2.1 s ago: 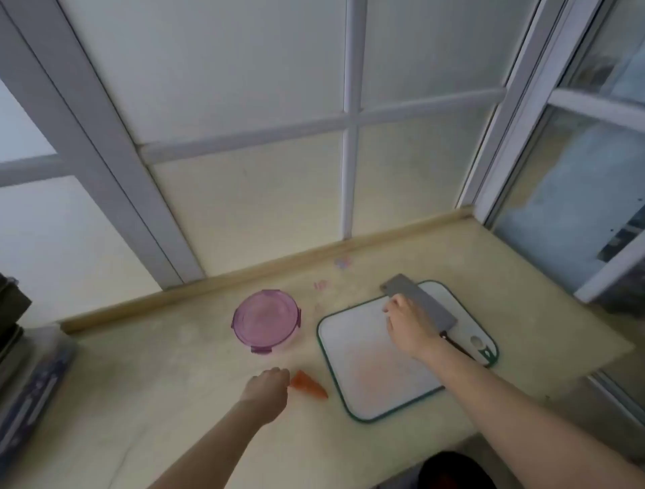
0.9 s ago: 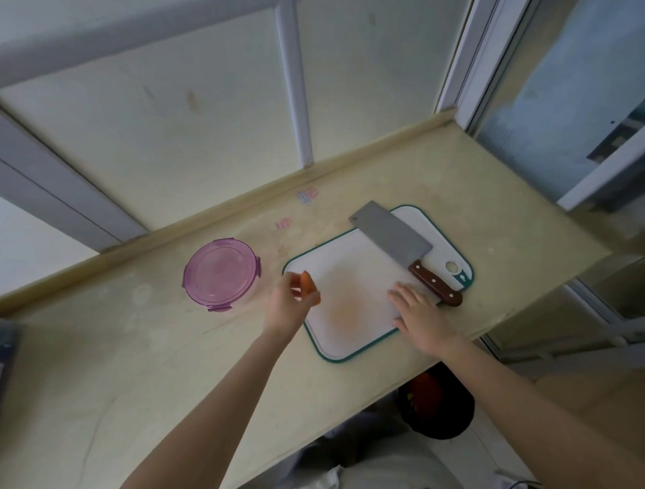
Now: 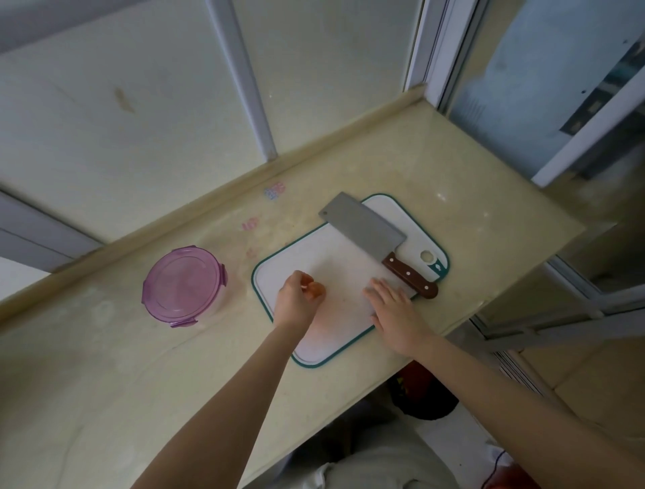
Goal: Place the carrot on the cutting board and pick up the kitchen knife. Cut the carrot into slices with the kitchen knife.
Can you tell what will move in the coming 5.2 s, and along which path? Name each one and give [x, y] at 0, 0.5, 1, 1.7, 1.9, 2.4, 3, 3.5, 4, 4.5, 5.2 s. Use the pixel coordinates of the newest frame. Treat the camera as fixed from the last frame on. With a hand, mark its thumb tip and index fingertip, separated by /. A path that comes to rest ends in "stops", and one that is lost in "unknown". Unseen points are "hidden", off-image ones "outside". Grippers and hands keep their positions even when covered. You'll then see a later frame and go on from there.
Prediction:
orange carrot: [315, 290] [316, 291] [316, 291] [315, 289] [316, 293] [321, 300] [321, 301] [321, 300] [321, 301] [319, 307] [312, 311]
kitchen cleaver with wooden handle: [376, 238] [375, 237] [368, 236] [346, 265] [343, 272] [329, 293] [322, 289] [314, 280] [321, 280] [331, 277] [319, 290]
left hand: [319, 288]/[312, 283] [299, 312]/[291, 289] [294, 314]/[290, 290] [318, 290]/[312, 279] [314, 295]/[313, 287] [325, 303]/[322, 301] [322, 303]/[319, 301] [322, 302]/[319, 299] [323, 303]/[320, 301] [319, 313]/[310, 308] [315, 317]/[306, 309]
right hand: [372, 306]/[364, 279] [391, 269]/[397, 253] [377, 267]/[389, 269] [356, 293]/[376, 320] [353, 299]/[373, 327] [351, 310]/[365, 349] [340, 316]/[352, 350] [332, 304]/[340, 339] [340, 298]/[354, 333] [349, 290]/[364, 327] [340, 306]/[359, 343]

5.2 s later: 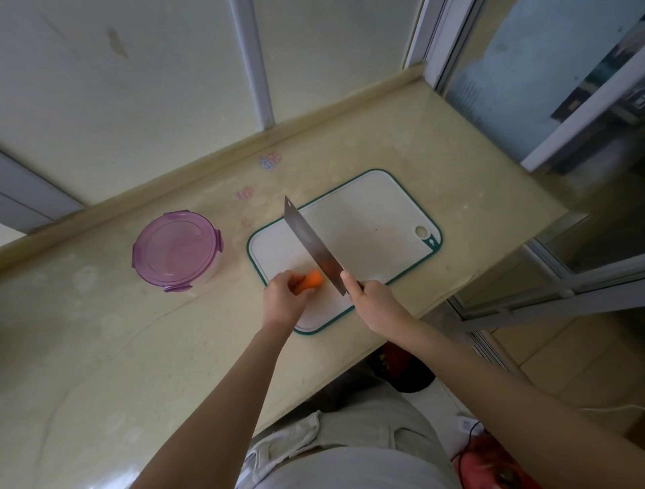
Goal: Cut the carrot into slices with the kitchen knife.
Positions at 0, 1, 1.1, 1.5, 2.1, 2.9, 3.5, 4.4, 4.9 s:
orange carrot: [308, 281] [310, 282] [310, 281] [308, 282] [309, 285] [326, 289] stops
kitchen cleaver with wooden handle: [321, 255] [308, 263] [307, 261] [304, 253] [312, 251] [330, 268] [336, 271] [320, 263] [334, 274]
left hand: [313, 286]/[303, 279] [311, 288]/[305, 280] [311, 289]/[305, 280] [310, 287]/[303, 279] [309, 290]/[305, 281] [329, 291]/[321, 289] stops
right hand: [341, 272]/[359, 308] [328, 288]/[345, 320] [327, 288]/[344, 319] [325, 276]/[342, 309] [334, 270]/[355, 300] [356, 284]/[375, 318] [361, 288]/[373, 320] [342, 279]/[362, 312] [355, 290]/[382, 321]

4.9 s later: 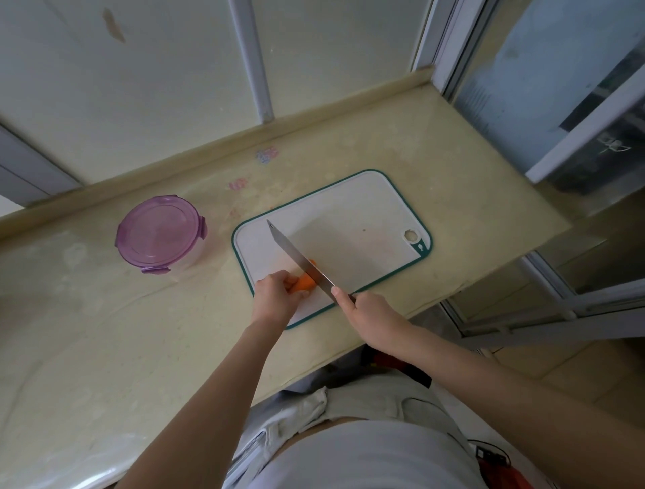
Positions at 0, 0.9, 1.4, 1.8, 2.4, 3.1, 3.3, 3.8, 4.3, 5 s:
kitchen cleaver with wooden handle: [309, 269] [285, 251] [320, 237] [319, 242] [311, 255] [300, 265] [295, 263] [300, 263] [299, 265] [301, 258]
left hand: [305, 288]/[297, 282] [304, 286]/[295, 283] [307, 286]/[295, 284] [310, 288]/[296, 278] [289, 287]/[285, 274] [296, 288]/[297, 283] [293, 288]/[296, 284] [296, 286]/[297, 275] [295, 286]/[296, 276] [298, 289]/[297, 282]
right hand: [329, 287]/[354, 321] [308, 267]/[332, 301] [335, 241]/[356, 272] [339, 253]/[354, 291] [331, 277]/[350, 312] [323, 284]/[344, 320] [316, 282]/[337, 317] [323, 277]/[348, 313] [321, 285]/[340, 319] [322, 271]/[342, 303]

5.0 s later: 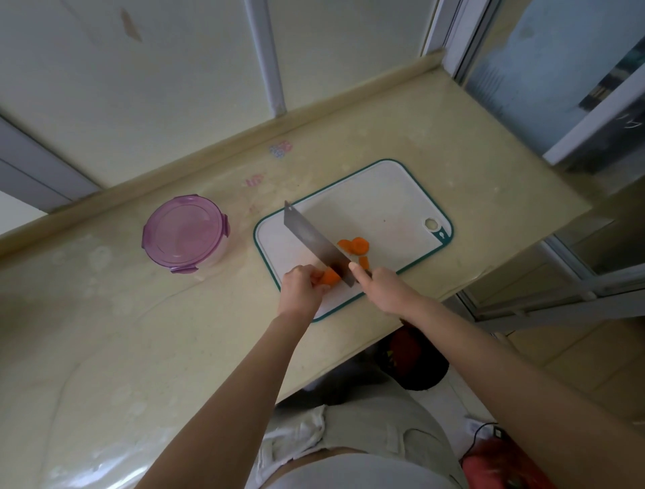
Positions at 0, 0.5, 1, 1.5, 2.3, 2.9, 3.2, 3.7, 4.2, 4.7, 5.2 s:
orange carrot: [328, 277] [329, 280] [327, 278] [328, 278] [328, 278] [326, 275] [322, 274] [317, 273] [311, 271] [320, 269] [325, 273]
kitchen cleaver with wooden handle: [326, 251] [335, 244] [330, 257] [316, 248] [312, 247] [320, 220] [353, 207] [361, 211] [344, 229] [330, 245] [325, 247]
round carrot slice: hidden hidden hidden hidden hidden [351, 282] [350, 281] [344, 255] [338, 248] stops
left hand: [324, 282]/[321, 275] [327, 283]/[321, 273] [324, 280]/[322, 270] [325, 283]/[323, 275] [325, 284]/[324, 275] [324, 277]/[322, 268] [353, 278]/[346, 257] [342, 255]/[340, 251] [321, 272]/[301, 242] [323, 272]/[313, 254] [321, 277]/[321, 266]
right hand: [349, 263]/[371, 294] [357, 257]/[377, 294] [353, 269]/[373, 306] [342, 261]/[347, 289] [336, 260]/[348, 284] [344, 231]/[359, 264] [370, 219]/[379, 257] [379, 224]/[385, 261] [365, 243]/[378, 280] [349, 260]/[368, 296] [348, 263]/[366, 300]

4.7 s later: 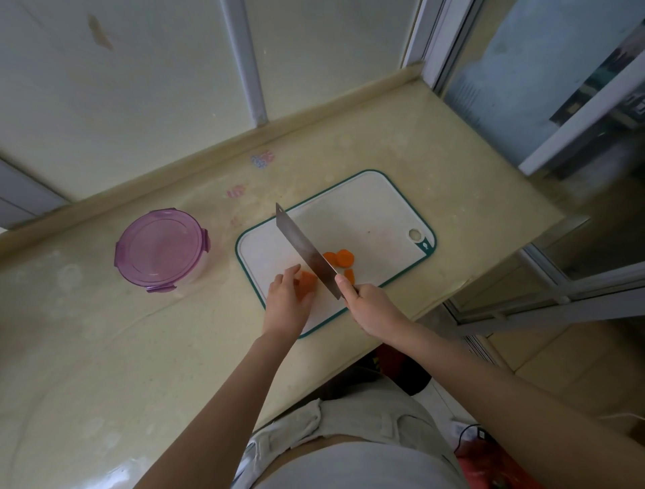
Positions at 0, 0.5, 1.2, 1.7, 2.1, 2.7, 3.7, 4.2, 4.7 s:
kitchen cleaver with wooden handle: [315, 260] [310, 262] [298, 259] [319, 278] [302, 266] [310, 249] [314, 270] [295, 258] [320, 276]
left hand: [309, 286]/[298, 268] [306, 291]/[306, 280] [305, 291]/[308, 285] [305, 292]/[306, 281] [306, 292]/[308, 282] stops
right hand: [335, 275]/[354, 312] [334, 279]/[353, 317] [321, 274]/[333, 299] [342, 294]/[365, 332] [326, 283]/[346, 313] [331, 255]/[352, 287] [336, 286]/[359, 321] [324, 270]/[323, 294] [342, 288]/[361, 323]

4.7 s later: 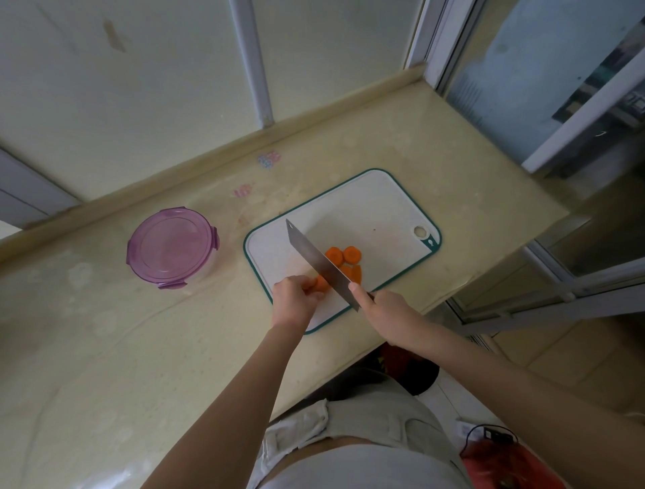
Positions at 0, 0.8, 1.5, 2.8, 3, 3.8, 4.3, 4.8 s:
kitchen cleaver with wooden handle: [329, 271] [303, 248] [320, 243] [321, 265] [320, 263] [331, 273] [311, 259] [307, 256]
left hand: [318, 288]/[317, 282] [319, 288]/[319, 283] [320, 288]/[307, 266] [311, 286]/[312, 276] stops
right hand: [350, 283]/[369, 317] [323, 264]/[331, 287] [342, 258]/[362, 295] [345, 281]/[370, 316] [344, 277]/[367, 309] [355, 287]/[378, 322] [335, 277]/[352, 304] [334, 272]/[356, 301]

